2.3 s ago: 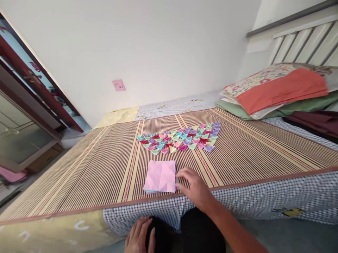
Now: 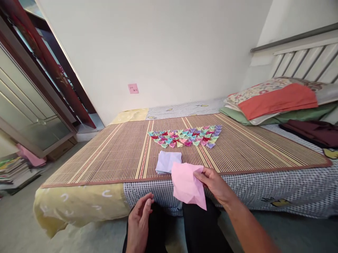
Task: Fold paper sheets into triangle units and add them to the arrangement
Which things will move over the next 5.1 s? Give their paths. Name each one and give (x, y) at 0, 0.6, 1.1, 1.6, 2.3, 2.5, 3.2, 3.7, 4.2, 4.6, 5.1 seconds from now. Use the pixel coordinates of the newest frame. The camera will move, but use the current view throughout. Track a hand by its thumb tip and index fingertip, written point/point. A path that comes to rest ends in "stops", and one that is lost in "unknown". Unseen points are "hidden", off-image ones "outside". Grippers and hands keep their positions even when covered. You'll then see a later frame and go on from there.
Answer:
pink origami paper sheet: (188, 184) (193, 201) (203, 218) (177, 203) (173, 204) (179, 203) (193, 198) (191, 197) (181, 204) stops
left hand: (148, 199)/(152, 194) (184, 201)/(184, 191) (176, 210)/(178, 196) (171, 195)/(171, 186) (182, 199)/(174, 184) (184, 198)/(177, 183) (175, 193)/(176, 196) (183, 200)/(183, 197) (181, 195)/(171, 181) (181, 195)/(177, 187) (184, 198)/(182, 195)
right hand: (192, 172)/(190, 173) (206, 204)/(199, 194) (215, 199)/(212, 200) (195, 205)/(191, 208) (186, 203)/(198, 215) (192, 199)/(206, 214) (209, 194)/(209, 203) (205, 194)/(210, 207) (201, 199)/(214, 215) (197, 200)/(208, 205) (195, 199)/(203, 205)

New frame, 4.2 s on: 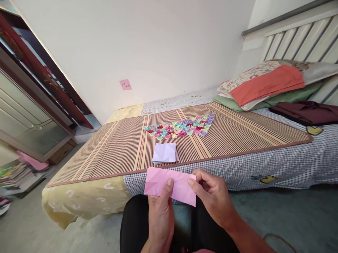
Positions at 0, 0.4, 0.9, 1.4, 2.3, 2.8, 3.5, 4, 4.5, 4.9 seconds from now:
pink origami paper sheet: (171, 186) (171, 186) (171, 184) (172, 185) (168, 180) (170, 178) (168, 183) (167, 186) stops
left hand: (170, 178)/(163, 168) (171, 178)/(168, 173) (173, 180)/(172, 179) unknown
right hand: (188, 180)/(200, 192) (185, 180)/(195, 184) (183, 180)/(191, 184) (183, 179)/(192, 184) (191, 186)/(180, 182) (186, 175)/(190, 185) (183, 177)/(187, 185) (182, 179)/(187, 189) stops

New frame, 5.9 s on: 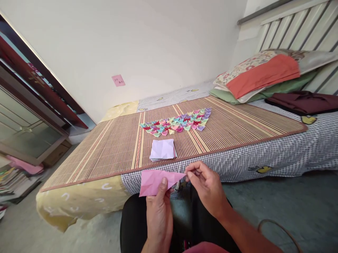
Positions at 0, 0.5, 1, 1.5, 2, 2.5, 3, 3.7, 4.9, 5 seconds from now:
pink origami paper sheet: (160, 182) (165, 182) (171, 176) (175, 173) (165, 180) (161, 179) (178, 176) (174, 189) (171, 188) (171, 188)
left hand: (168, 178)/(163, 175) (173, 181)/(172, 182) (185, 184)/(183, 180) (165, 183)/(167, 193) (174, 183)/(173, 183) (169, 182)/(167, 182) (168, 185)/(171, 195) (164, 184)/(164, 196) (170, 188)/(171, 201) (169, 188)/(170, 201)
right hand: (189, 171)/(187, 174) (177, 180)/(184, 188) (181, 175)/(184, 185) (182, 171)/(185, 180) (172, 185)/(183, 194) (188, 178)/(191, 187) (181, 177)/(189, 186) (192, 177)/(186, 168) (181, 175)/(181, 168) (186, 172)/(185, 165)

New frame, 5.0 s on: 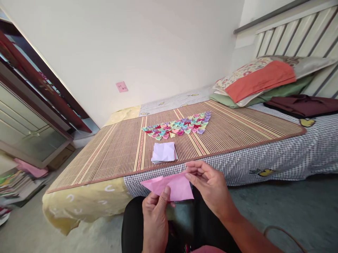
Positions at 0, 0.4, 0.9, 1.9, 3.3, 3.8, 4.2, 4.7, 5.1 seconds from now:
pink origami paper sheet: (172, 188) (172, 188) (172, 184) (174, 184) (181, 191) (183, 183) (181, 194) (173, 183) (174, 183)
left hand: (170, 187)/(171, 200) (170, 184)/(171, 195) (174, 186)/(180, 183) (178, 186)/(182, 185) (185, 190)/(192, 196) (182, 190)/(188, 195) (192, 197)/(190, 197) (180, 182)/(179, 182) (180, 181)/(178, 181)
right hand: (185, 172)/(185, 166) (195, 187)/(178, 181) (181, 183)/(183, 190) (184, 181)/(190, 193) (185, 183)/(187, 191) (189, 176)/(193, 188) (184, 187)/(192, 197) (177, 175)/(170, 180) (183, 170)/(172, 173)

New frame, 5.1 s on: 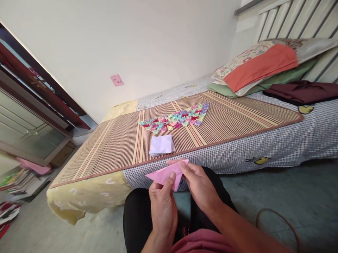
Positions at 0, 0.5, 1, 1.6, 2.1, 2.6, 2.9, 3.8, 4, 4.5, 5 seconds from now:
pink origami paper sheet: (169, 174) (167, 174) (168, 173) (172, 177) (175, 183) (180, 191) (183, 178) (178, 180) (179, 183) (180, 183) (179, 178)
left hand: (175, 172)/(173, 172) (173, 171)/(172, 170) (174, 171)/(174, 169) (177, 178)/(178, 181) (180, 180)/(186, 179) (189, 187)/(189, 190) (180, 175)/(184, 175) unknown
right hand: (178, 161)/(168, 165) (193, 151)/(183, 153) (176, 166)/(181, 174) (190, 159)/(190, 166) (187, 179)/(182, 180) (183, 185)/(181, 192) (186, 172)/(185, 178) (183, 174)/(185, 180) (184, 175)/(183, 180) (188, 175)/(181, 176) (190, 168)/(184, 176)

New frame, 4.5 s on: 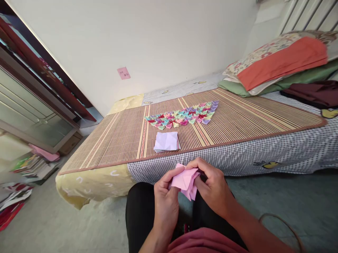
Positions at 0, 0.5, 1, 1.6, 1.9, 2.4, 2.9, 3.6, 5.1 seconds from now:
pink origami paper sheet: (186, 181) (186, 176) (184, 176) (179, 175) (172, 148) (170, 115) (170, 119) (163, 120) (159, 121)
left hand: (183, 182)/(183, 168) (183, 176)/(179, 161) (180, 169)/(183, 170) (178, 167)/(176, 174) (165, 148)/(157, 145) (168, 114)/(165, 110) (169, 118)/(171, 116) (160, 118)/(162, 118) (157, 123)/(158, 117)
right hand: (195, 174)/(187, 174) (197, 167)/(191, 175) (187, 165)/(187, 172) (178, 163)/(179, 168) (172, 134)/(175, 145) (172, 106)/(173, 114) (169, 110)/(172, 117) (166, 112)/(170, 120) (164, 114)/(164, 119)

